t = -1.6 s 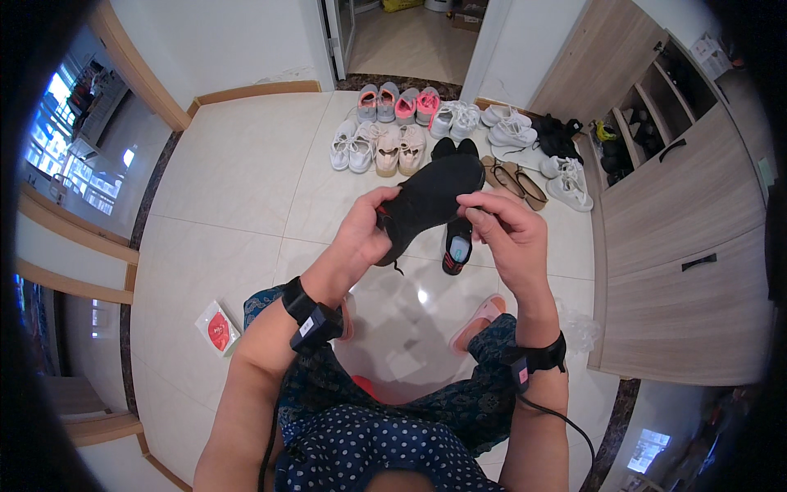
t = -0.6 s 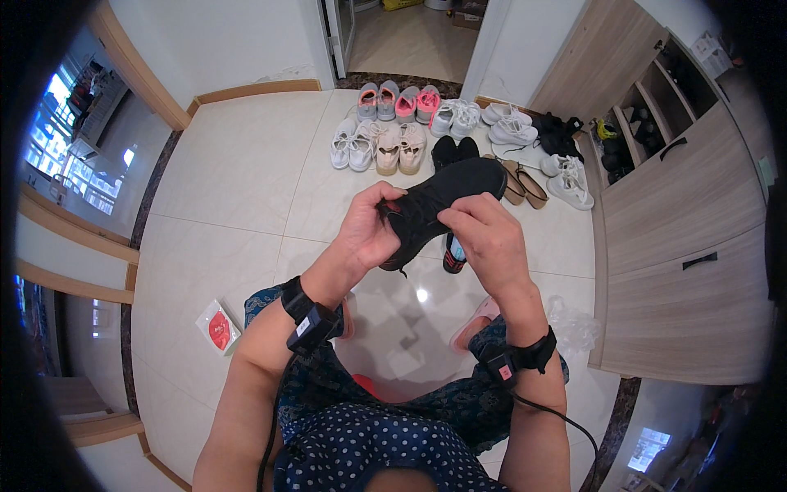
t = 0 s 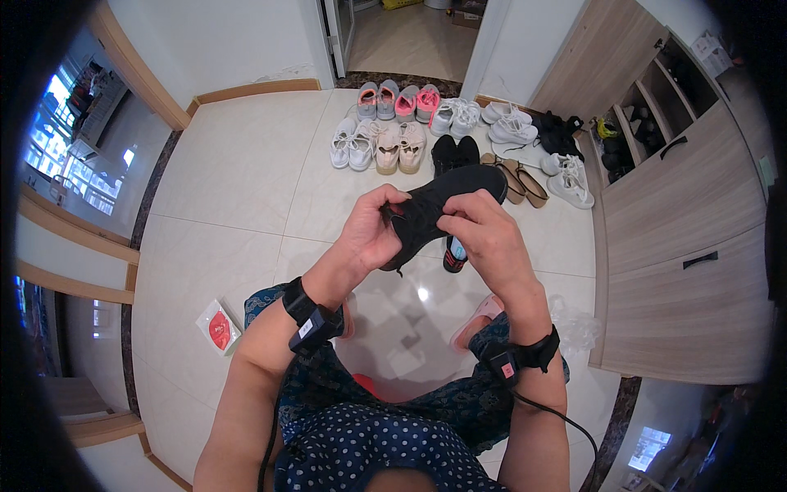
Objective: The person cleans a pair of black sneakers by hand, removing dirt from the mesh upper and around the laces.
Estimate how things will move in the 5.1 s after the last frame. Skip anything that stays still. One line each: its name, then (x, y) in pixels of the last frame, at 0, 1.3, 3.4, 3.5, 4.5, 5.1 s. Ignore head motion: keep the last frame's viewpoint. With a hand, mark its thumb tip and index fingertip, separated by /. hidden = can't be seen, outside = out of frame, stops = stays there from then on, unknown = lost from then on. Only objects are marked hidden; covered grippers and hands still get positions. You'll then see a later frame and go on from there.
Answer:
black sneaker with red stripes: (435, 207) (410, 168) (433, 197) (434, 197) (430, 207) (423, 199)
left hand: (401, 195)/(421, 196) (367, 170)/(401, 159) (426, 240)/(422, 262) (427, 241)/(423, 262) (431, 253)/(435, 266) (431, 233)/(432, 245)
right hand: (459, 235)/(450, 225) (435, 269)/(431, 267) (459, 223)/(455, 207) (459, 223)/(455, 207) (451, 229)/(451, 208) (453, 223)/(452, 213)

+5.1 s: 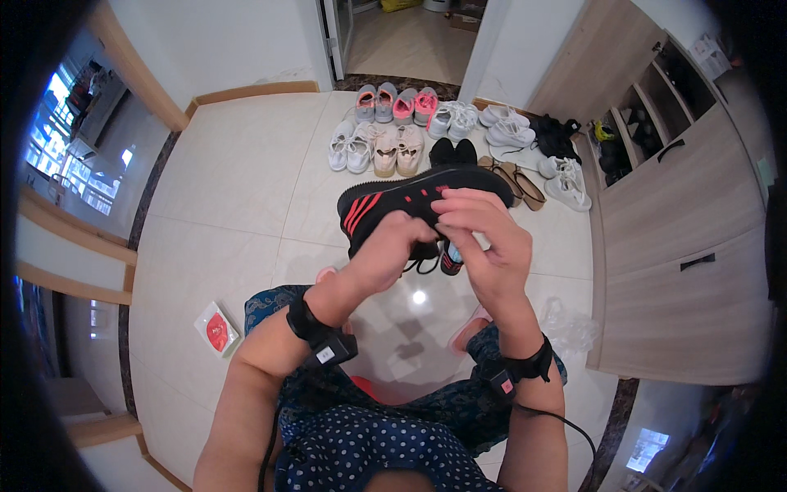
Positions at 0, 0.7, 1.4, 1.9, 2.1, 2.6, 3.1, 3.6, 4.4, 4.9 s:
black sneaker with red stripes: (421, 203) (426, 166) (424, 153) (428, 159) (443, 175) (442, 182) (426, 188) (437, 198) stops
left hand: (428, 236)/(429, 248) (409, 209)/(401, 212) (392, 180)/(409, 164) (410, 204)/(420, 169) (424, 213)/(434, 184) (418, 199)/(423, 191) (404, 191)/(415, 185) (406, 189)/(426, 186) (406, 193)/(425, 194) (411, 198)/(427, 200)
right hand: (450, 226)/(449, 216) (453, 216)/(447, 211) (427, 253)/(434, 247) (439, 222)/(443, 223) (449, 215)/(450, 217) (446, 231)/(439, 225) (471, 227)/(470, 190) (487, 206)/(487, 193) (448, 227)/(446, 215) (449, 234)/(444, 223)

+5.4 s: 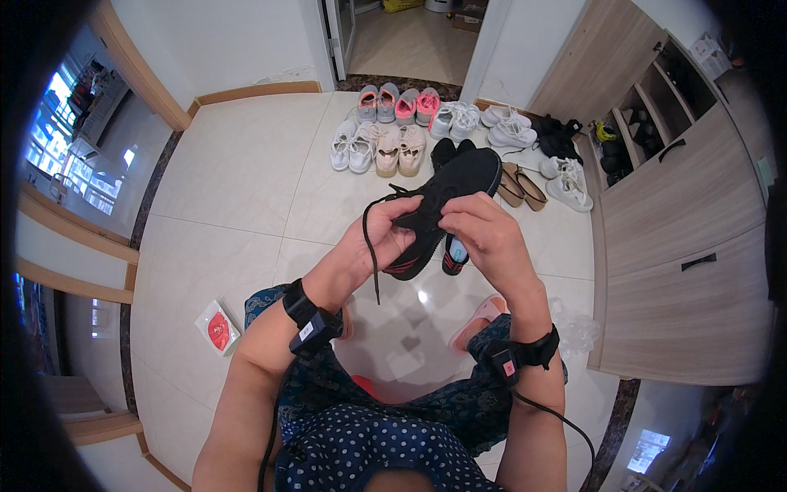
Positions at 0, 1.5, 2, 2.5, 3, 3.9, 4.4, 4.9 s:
black sneaker with red stripes: (440, 203) (442, 209) (441, 189) (417, 166) (418, 160) (398, 180) (438, 227) (443, 242)
left hand: (414, 199)/(430, 199) (420, 205)/(430, 207) (412, 195)/(425, 194) (393, 192)/(414, 171) (394, 191)/(410, 163) (404, 199)/(402, 181) (428, 230)/(432, 223) (455, 254)/(446, 205)
right hand: (457, 235)/(449, 224) (444, 244)/(439, 230) (436, 236)/(442, 231) (465, 220)/(461, 221) (428, 272)/(430, 268) (472, 226)/(464, 226) (480, 192)/(474, 194) (463, 204)/(457, 200)

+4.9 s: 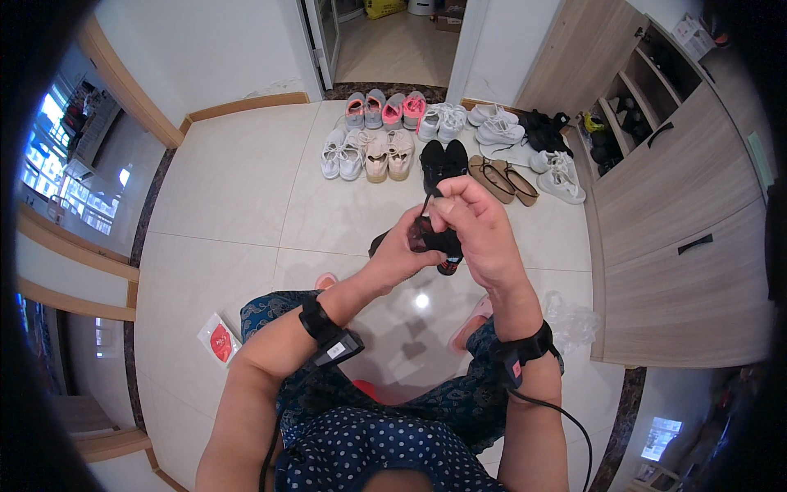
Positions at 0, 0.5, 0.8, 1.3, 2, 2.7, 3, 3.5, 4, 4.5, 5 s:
black sneaker with red stripes: (428, 241) (429, 241) (420, 246) (428, 240) (445, 217) (420, 248) (419, 252) (423, 256) (419, 252) (425, 259) (423, 264)
left hand: (443, 252)/(432, 206) (423, 225)/(419, 227) (423, 230)/(422, 229) (417, 232)/(419, 217) (407, 214)/(414, 219) (412, 240)/(411, 236) (413, 229)/(408, 225) (411, 235)/(410, 232) (409, 221)/(409, 213) (407, 214)/(413, 207) (416, 228)/(420, 222)
right hand: (442, 202)/(436, 199) (481, 203)/(485, 182) (436, 233)/(426, 209) (457, 213)/(449, 218) (410, 246)/(408, 235) (428, 231)/(424, 218) (427, 232)/(428, 222) (431, 231)/(431, 224) (424, 231)/(426, 221) (429, 229)/(423, 218) (436, 221)/(436, 214)

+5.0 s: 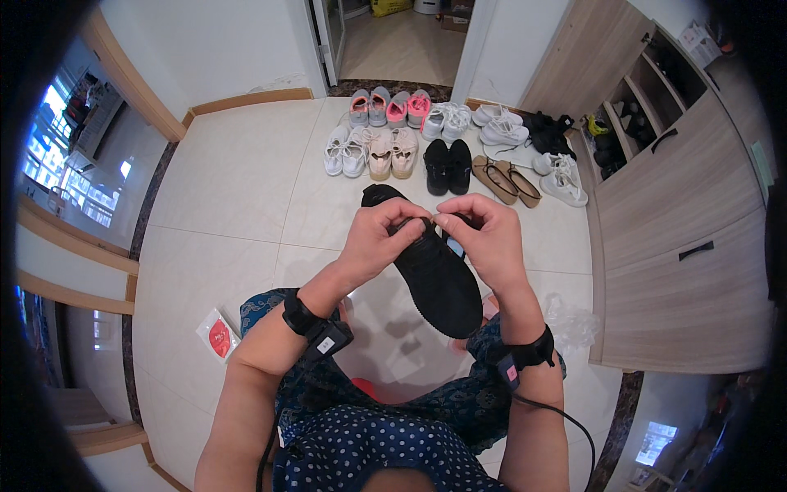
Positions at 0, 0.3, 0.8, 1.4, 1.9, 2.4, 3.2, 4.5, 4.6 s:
black sneaker with red stripes: (428, 263) (429, 270) (428, 262) (426, 250) (429, 253) (424, 245) (420, 239) (445, 239) (445, 239)

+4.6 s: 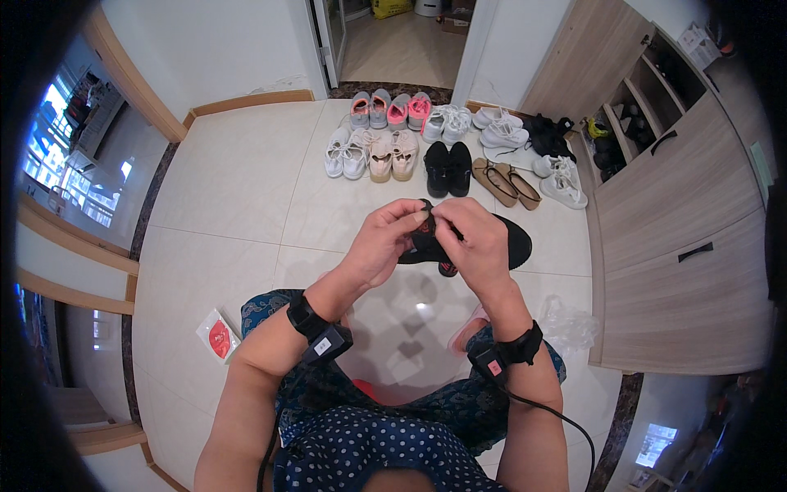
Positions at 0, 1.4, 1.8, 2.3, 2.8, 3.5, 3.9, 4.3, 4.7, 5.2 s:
black sneaker with red stripes: (445, 241) (427, 228) (440, 244) (436, 248) (435, 252) (430, 250) (436, 250) (431, 251) stops
left hand: (419, 214)/(428, 210) (424, 224)/(427, 216) (440, 232)/(435, 219) (433, 230)/(426, 229) (431, 226)/(425, 224) (429, 224)/(430, 227) (431, 229)/(429, 235) (427, 228)/(427, 232) stops
right hand: (442, 223)/(443, 211) (440, 225)/(447, 218) (452, 213)/(449, 209) (458, 207)/(453, 204) (447, 211)/(448, 203) (443, 223)/(444, 214) (454, 211)/(456, 203) (450, 218)/(447, 195) (443, 238)/(440, 221) (443, 231)/(447, 220)

